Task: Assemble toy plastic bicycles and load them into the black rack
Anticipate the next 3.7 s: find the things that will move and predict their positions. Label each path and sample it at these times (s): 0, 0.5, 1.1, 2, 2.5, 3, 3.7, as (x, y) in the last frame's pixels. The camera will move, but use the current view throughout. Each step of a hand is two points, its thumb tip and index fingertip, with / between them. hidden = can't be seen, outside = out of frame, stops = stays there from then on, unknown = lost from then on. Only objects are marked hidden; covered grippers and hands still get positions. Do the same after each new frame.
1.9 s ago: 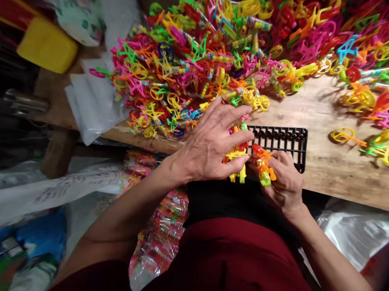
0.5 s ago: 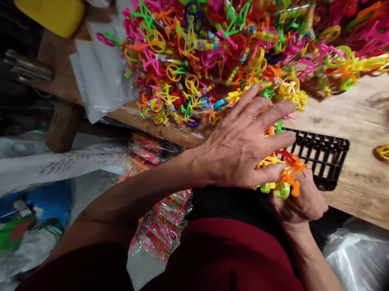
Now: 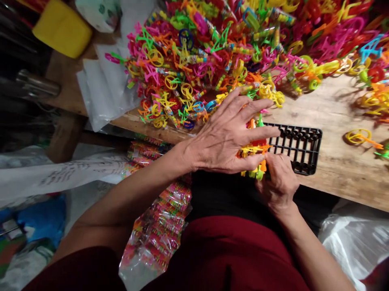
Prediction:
pink toy bicycle with red wheel: hidden hidden (309, 66) (293, 119) (274, 128) (268, 129) (266, 130)
yellow toy bicycle: hidden hidden hidden (306, 102) (299, 107) (302, 105) (300, 112)
left hand: (262, 160)/(276, 136) (265, 145)/(265, 143) (269, 163)/(266, 140) (267, 165)/(266, 141) (267, 167)/(266, 141) (279, 126)/(299, 93) (271, 117)/(296, 100)
right hand: (262, 165)/(257, 152) (278, 153)/(270, 148) (307, 85)/(312, 97) (282, 122)/(272, 127) (274, 129)/(268, 137) (270, 132)/(262, 130) (267, 130)/(262, 133)

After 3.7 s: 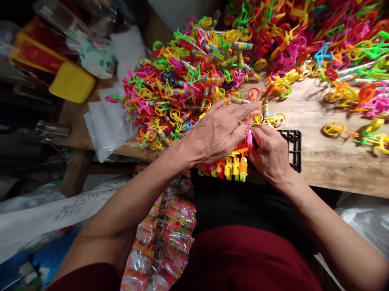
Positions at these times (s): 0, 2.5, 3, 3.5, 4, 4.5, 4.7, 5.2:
yellow toy bicycle: (269, 120) (288, 119) (305, 115) (264, 162) (264, 160) (255, 164) (253, 168) (250, 160)
orange toy bicycle with red and yellow wheels: (250, 99) (250, 99) (250, 99) (250, 99) (250, 99) (250, 99) (250, 99) (265, 104)
left hand: (245, 128)/(265, 109) (255, 133)/(253, 134) (256, 133)/(256, 129) (255, 131)/(256, 128) (252, 131)/(253, 128) (258, 155)/(259, 151) (256, 151)/(256, 152) (260, 161)/(259, 152)
right hand: (250, 137)/(246, 141) (302, 109)/(290, 112) (315, 125)/(309, 117) (262, 168)/(257, 159) (263, 166)/(253, 164) (258, 161)/(250, 165) (255, 160)/(253, 166) (248, 100)/(243, 101)

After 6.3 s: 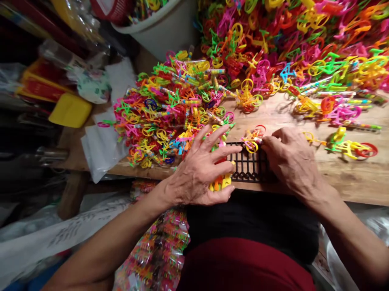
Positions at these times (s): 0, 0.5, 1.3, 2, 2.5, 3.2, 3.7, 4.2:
orange toy bicycle with red and yellow wheels: (253, 140) (256, 147) (235, 151) (240, 138) (232, 148) (231, 145) (247, 132) (252, 148)
left hand: (231, 184)/(234, 172) (233, 180)/(234, 153) (228, 174)/(230, 161) (223, 169)/(235, 139) (221, 168)/(231, 135) (221, 167)/(229, 128) (225, 167)/(235, 122) (219, 167)/(233, 133)
right hand: (265, 144)/(263, 147) (247, 164)/(243, 151) (230, 165)/(230, 157) (241, 150)/(236, 147) (239, 151)/(230, 146) (237, 150)/(228, 148) (246, 146)/(245, 142) (255, 154)/(264, 152)

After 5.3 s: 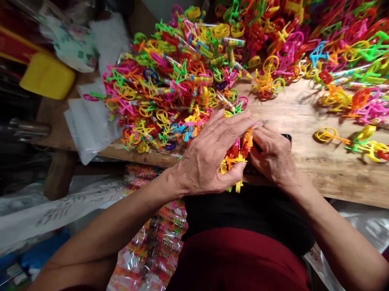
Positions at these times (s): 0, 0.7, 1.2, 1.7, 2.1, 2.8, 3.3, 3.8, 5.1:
green toy bicycle with pink and yellow wheels: (238, 107) (238, 107) (235, 106) (249, 122) (261, 136) (272, 158) (270, 154) (282, 173) (255, 168)
left hand: (238, 157)/(262, 123) (249, 138)/(261, 123) (248, 141)/(255, 125) (246, 138)/(256, 119) (259, 155)/(266, 125) (256, 160)/(262, 138) (257, 154)/(251, 146) (251, 156)/(262, 141) (259, 174)/(262, 149)
right hand: (249, 141)/(247, 148) (254, 139)/(242, 131) (235, 86)/(235, 95) unknown

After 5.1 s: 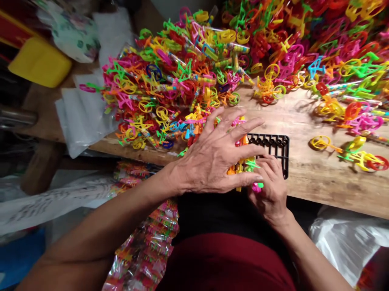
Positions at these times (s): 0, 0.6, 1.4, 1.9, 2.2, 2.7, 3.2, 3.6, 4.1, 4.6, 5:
green toy bicycle with two pink wheels: hidden hidden hidden hidden hidden hidden hidden hidden (283, 120) (282, 165) (268, 141)
left hand: (257, 177)/(261, 153) (242, 163)/(251, 151) (252, 176)/(251, 161) (249, 173)/(251, 155) (252, 181)/(256, 161) (252, 176)/(251, 162) (256, 180)/(247, 164) (256, 182)/(247, 165) (256, 180)/(251, 162) (251, 182)/(256, 159) (256, 180)/(260, 142)
right hand: (249, 180)/(243, 169) (249, 181)/(240, 172) (244, 186)/(240, 171) (246, 181)/(241, 170) (245, 181)/(241, 172) (248, 178)/(238, 177) (276, 91)/(268, 93) (248, 71)/(249, 83) (291, 131)/(290, 129) (276, 168)/(270, 170) (262, 147)/(258, 153)

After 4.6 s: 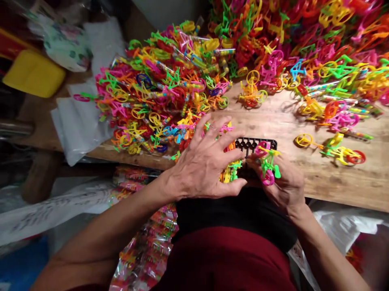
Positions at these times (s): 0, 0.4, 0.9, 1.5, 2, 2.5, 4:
green toy bicycle with two pink wheels: (266, 163) (253, 141) (246, 143) (238, 148) hidden hidden (236, 162)
left hand: (239, 180)/(243, 159) (242, 179)/(245, 143) (242, 180)/(247, 139) (243, 182)/(245, 117) (246, 182)/(245, 146) (246, 182)/(242, 148) (245, 181)/(245, 145)
right hand: (262, 167)/(256, 168) (248, 147)/(245, 153) (245, 148)/(241, 149) (242, 146)/(234, 146) (243, 98)/(235, 101) (192, 80)/(196, 83) (259, 178)/(251, 168)

